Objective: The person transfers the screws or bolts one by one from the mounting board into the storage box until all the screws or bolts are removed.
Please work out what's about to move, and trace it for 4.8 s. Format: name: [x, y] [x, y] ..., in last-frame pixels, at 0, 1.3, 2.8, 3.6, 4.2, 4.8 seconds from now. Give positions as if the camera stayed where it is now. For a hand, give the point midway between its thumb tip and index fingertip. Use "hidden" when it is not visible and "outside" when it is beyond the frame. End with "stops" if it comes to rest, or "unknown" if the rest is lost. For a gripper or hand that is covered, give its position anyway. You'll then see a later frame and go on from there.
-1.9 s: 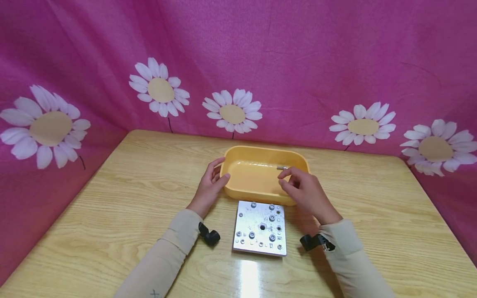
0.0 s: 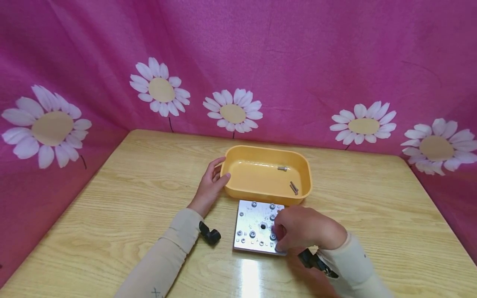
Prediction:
small silver screw: [279, 245] [280, 245] [280, 245] [279, 242] [273, 220] [274, 185]
right hand: [280, 241] [280, 242] [279, 242] [282, 237] [278, 216] [281, 186]

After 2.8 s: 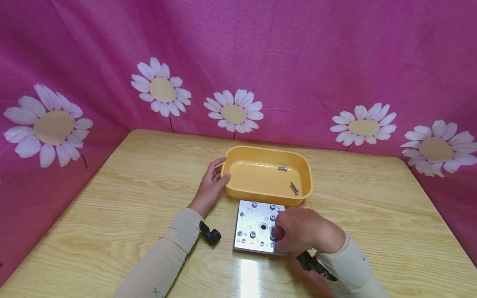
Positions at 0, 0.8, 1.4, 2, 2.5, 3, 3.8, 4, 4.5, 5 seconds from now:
small silver screw: [279, 246] [279, 242] [273, 220] [274, 185] [276, 180] [276, 181] [275, 185] [275, 185] [273, 192] hidden
right hand: [279, 242] [282, 238] [278, 216] [282, 186] [283, 181] stops

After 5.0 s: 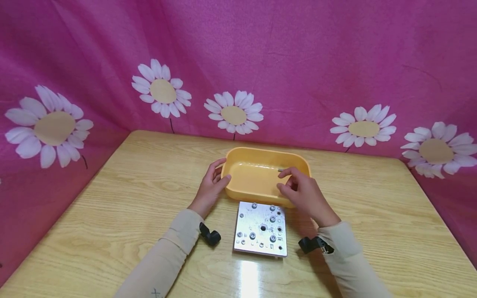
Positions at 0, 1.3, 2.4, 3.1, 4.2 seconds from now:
right hand: [280, 181] [265, 238] stops

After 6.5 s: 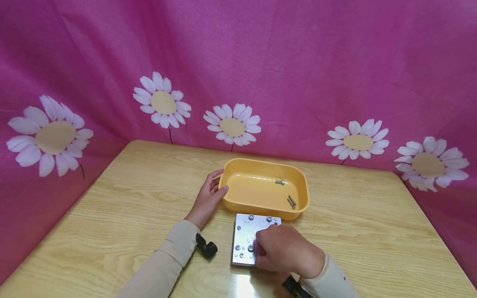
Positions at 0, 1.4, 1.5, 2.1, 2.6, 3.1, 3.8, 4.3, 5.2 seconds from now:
small silver screw: [259, 255] [257, 255] [256, 255] [257, 255] [257, 255] [259, 253] [260, 237] [264, 210] [273, 189]
right hand: [262, 254] [261, 253] [260, 253] [260, 254] [260, 253] [262, 250] [266, 231] [271, 209] [276, 190]

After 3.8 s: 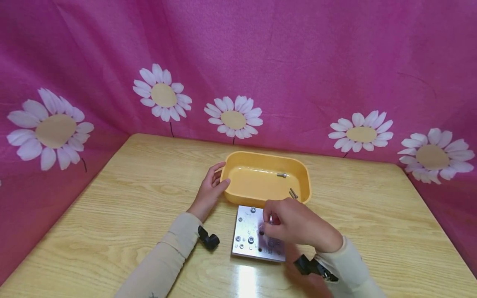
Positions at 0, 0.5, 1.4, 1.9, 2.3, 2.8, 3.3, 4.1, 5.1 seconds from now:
small silver screw: [262, 229] [266, 203] [275, 182] [273, 187] [273, 186] [270, 195] hidden hidden hidden
right hand: [268, 223] [273, 202] [278, 182] [276, 186] [277, 185] [278, 182] [277, 182] [263, 205] [244, 243]

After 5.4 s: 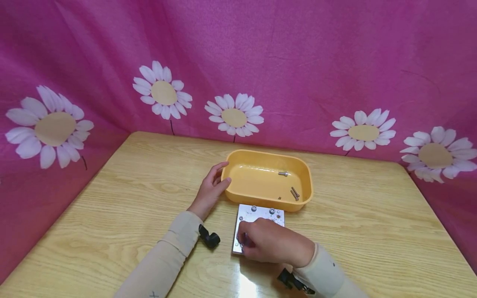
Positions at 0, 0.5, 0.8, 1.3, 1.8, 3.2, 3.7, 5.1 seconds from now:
small silver screw: [242, 245] [242, 245] [242, 244] [241, 244] [241, 243] [260, 208] [273, 186] [277, 194]
right hand: [245, 242] [247, 243] [247, 242] [245, 242] [245, 241] [270, 207] [280, 186] [281, 176]

